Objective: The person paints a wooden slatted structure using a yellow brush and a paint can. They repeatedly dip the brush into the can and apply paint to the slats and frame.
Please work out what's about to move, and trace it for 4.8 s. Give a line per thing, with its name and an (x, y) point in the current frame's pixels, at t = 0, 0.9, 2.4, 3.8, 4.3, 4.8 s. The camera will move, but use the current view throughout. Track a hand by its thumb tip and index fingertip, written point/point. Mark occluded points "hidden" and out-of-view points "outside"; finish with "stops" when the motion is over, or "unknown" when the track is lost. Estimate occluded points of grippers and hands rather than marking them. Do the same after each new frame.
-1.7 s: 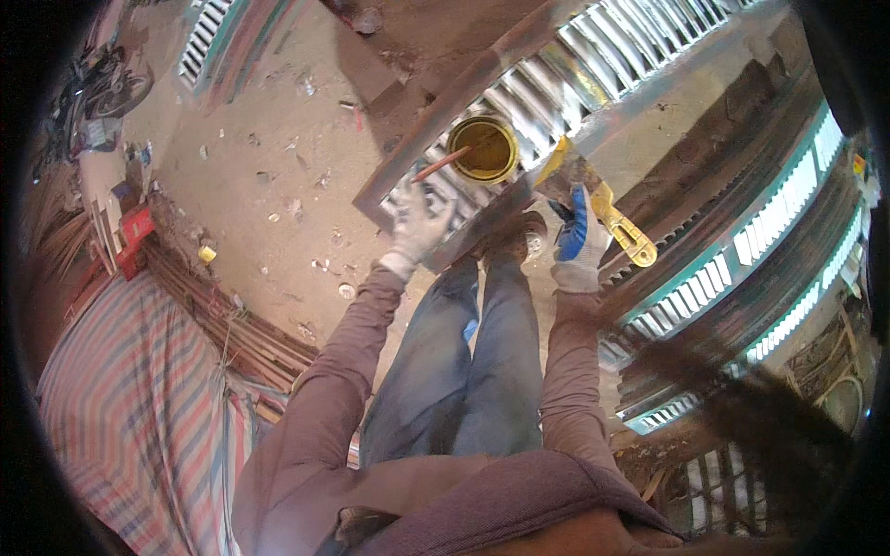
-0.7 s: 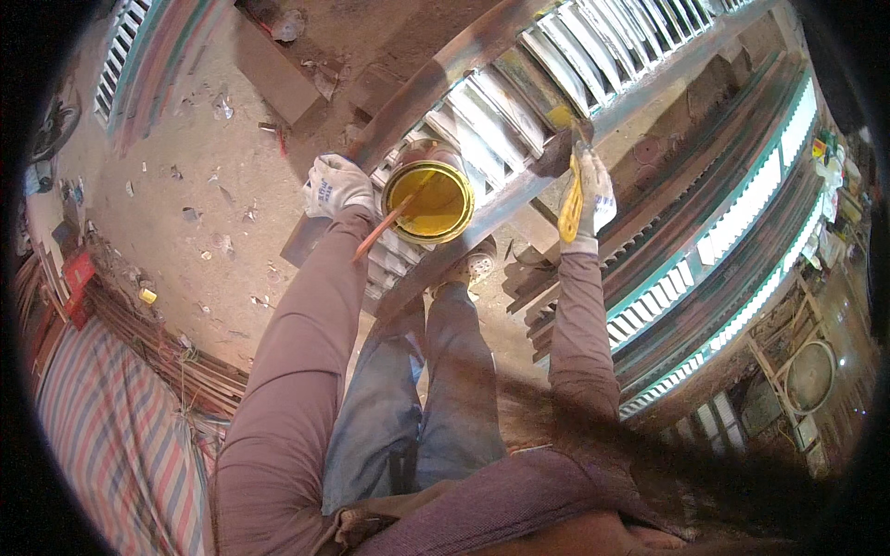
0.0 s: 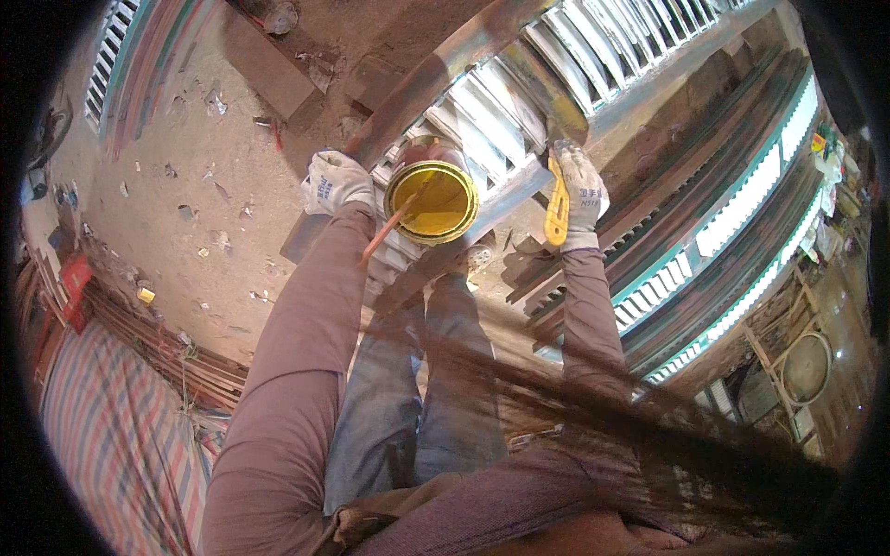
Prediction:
yellow-handled putty knife: (558, 188) (554, 175) (523, 129) (563, 130) (585, 168) (577, 180)
right hand: (564, 167)/(564, 147) (555, 152)/(555, 131) (532, 117)/(529, 91) (560, 120)/(557, 99) (583, 160)/(583, 140) (581, 171)/(581, 150)

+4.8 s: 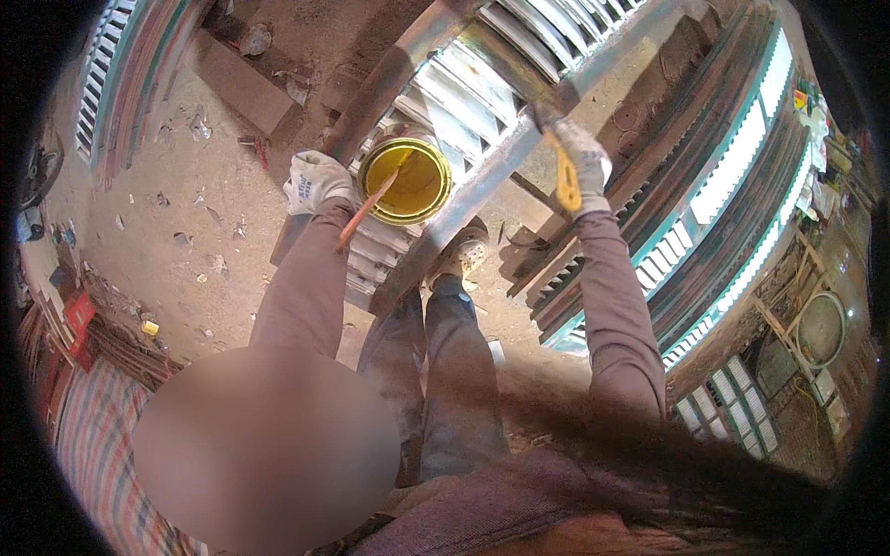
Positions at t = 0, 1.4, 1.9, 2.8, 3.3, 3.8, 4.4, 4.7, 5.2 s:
yellow-handled putty knife: (560, 156) hidden (711, 25) (689, 27) (675, 12) (676, 8) (680, 15) outside outside
open red can of yellow paint: (405, 177) (380, 173) outside outside stops
thin orange-handled brush: (369, 207) (335, 216) outside outside stops
left hand: (310, 150)/(310, 157) (354, 207)/(371, 194) (522, 53)/(512, 62) (565, 66)/(569, 73) (571, 63)/(577, 65) (581, 65)/(585, 71) (570, 73)/(575, 74) (568, 74)/(579, 74) (583, 87)/(577, 85)
right hand: (564, 146)/(560, 125) (724, 245)/(715, 236) (705, 24)/(699, 13) (679, 14)/(681, 4) (672, 1)/outside (674, 2)/outside (668, 2)/outside outside outside

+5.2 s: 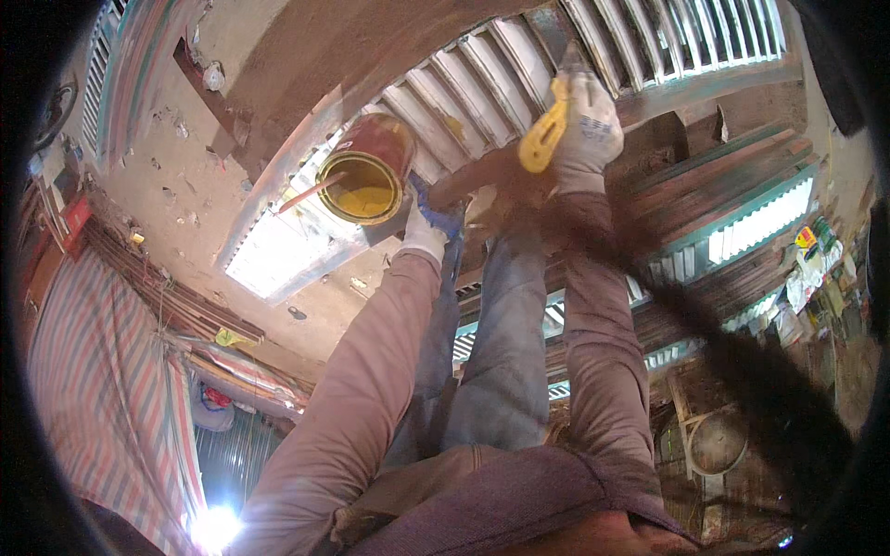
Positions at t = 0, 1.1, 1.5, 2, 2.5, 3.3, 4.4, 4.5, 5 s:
yellow-handled putty knife: (560, 106) (534, 108) (527, 121) (515, 99) (535, 98) (523, 101) (567, 205) (589, 219) (647, 226)
left hand: (441, 196)/(444, 187) (440, 193)/(447, 183) (425, 182)/(441, 179) (426, 184)/(444, 181) (426, 185)/(439, 178) (456, 191)/(458, 182) (415, 183)/(427, 175) (428, 187)/(434, 176) (437, 179)/(438, 179)
right hand: (567, 101)/(577, 84) (539, 93)/(547, 72) (548, 106)/(554, 82) (526, 90)/(537, 69) (546, 85)/(552, 58) (537, 85)/(537, 60) (576, 187)/(579, 169) (582, 205)/(585, 188) (628, 217)/(633, 208)

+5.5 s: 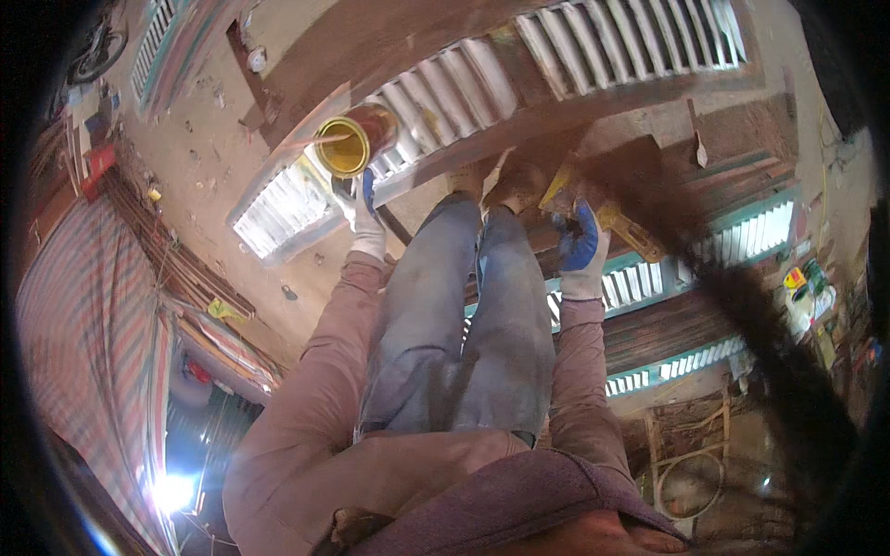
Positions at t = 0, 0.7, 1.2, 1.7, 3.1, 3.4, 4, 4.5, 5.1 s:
yellow-handled putty knife: (604, 213) (536, 203) (495, 191) (424, 169) (582, 175) (760, 169) (704, 103) (742, 103) (602, 139)
thin orange-handled brush: (314, 142) (314, 166) (334, 142) (308, 188) (316, 168) (316, 168) hidden hidden hidden
left hand: (354, 176)/(338, 169) (319, 155)/(312, 147) (333, 139)/(331, 135) (297, 202)/(295, 196) (378, 223)/(348, 223) (453, 188)/(417, 178) (496, 98)/(475, 97) (461, 105)/(461, 99) (439, 100)/(435, 98)
right hand: (573, 208)/(577, 195) (500, 204)/(500, 186) (464, 197)/(476, 181) (398, 179)/(410, 165) (556, 174)/(558, 161) (741, 150)/(739, 147) (712, 101)/(714, 94) (742, 98)/(744, 85) (614, 130)/(615, 111)

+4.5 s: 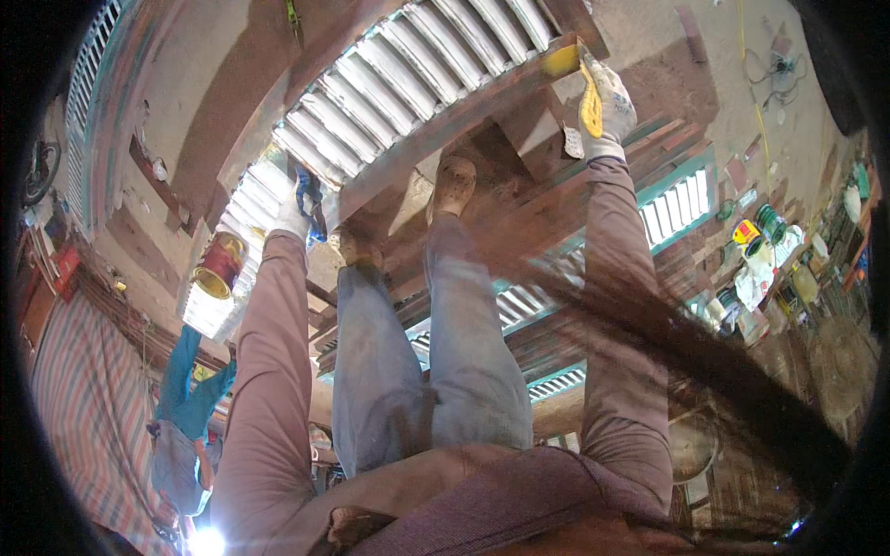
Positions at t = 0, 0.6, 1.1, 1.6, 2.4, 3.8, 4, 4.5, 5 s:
yellow-handled putty knife: (588, 86) (401, 205) (474, 171) (579, 141) (562, 127) (495, 183) (488, 174) (525, 169) (440, 197)
left hand: (301, 190)/(304, 180) (287, 187)/(288, 182) (305, 186)/(306, 191) (309, 180)/(311, 180) (309, 188)/(307, 186) (319, 177)/(323, 176) (319, 180)/(322, 175) (311, 169)/(323, 169) (309, 170)/(320, 171)
right hand: (588, 79)/(588, 61) (414, 189)/(410, 169) (473, 155)/(462, 137) (573, 106)/(576, 92) (554, 107)/(558, 91) (488, 168)/(486, 155) (485, 165)/(480, 148) (492, 147)/(493, 136) (452, 178)/(440, 162)

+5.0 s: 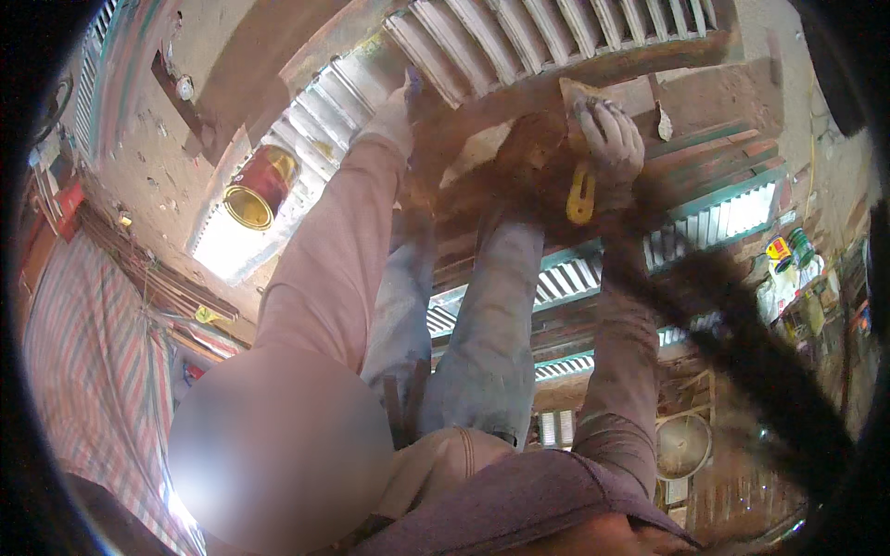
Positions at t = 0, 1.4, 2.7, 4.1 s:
yellow-handled putty knife: (581, 150) (585, 141) (491, 156) (536, 154)
left hand: (422, 82)/(429, 89) (436, 59)/(451, 70) (314, 188)/(331, 184) (340, 185)/(334, 172)
right hand: (597, 134)/(592, 114) (583, 118)/(582, 101) (513, 137)/(510, 123) (531, 147)/(534, 132)

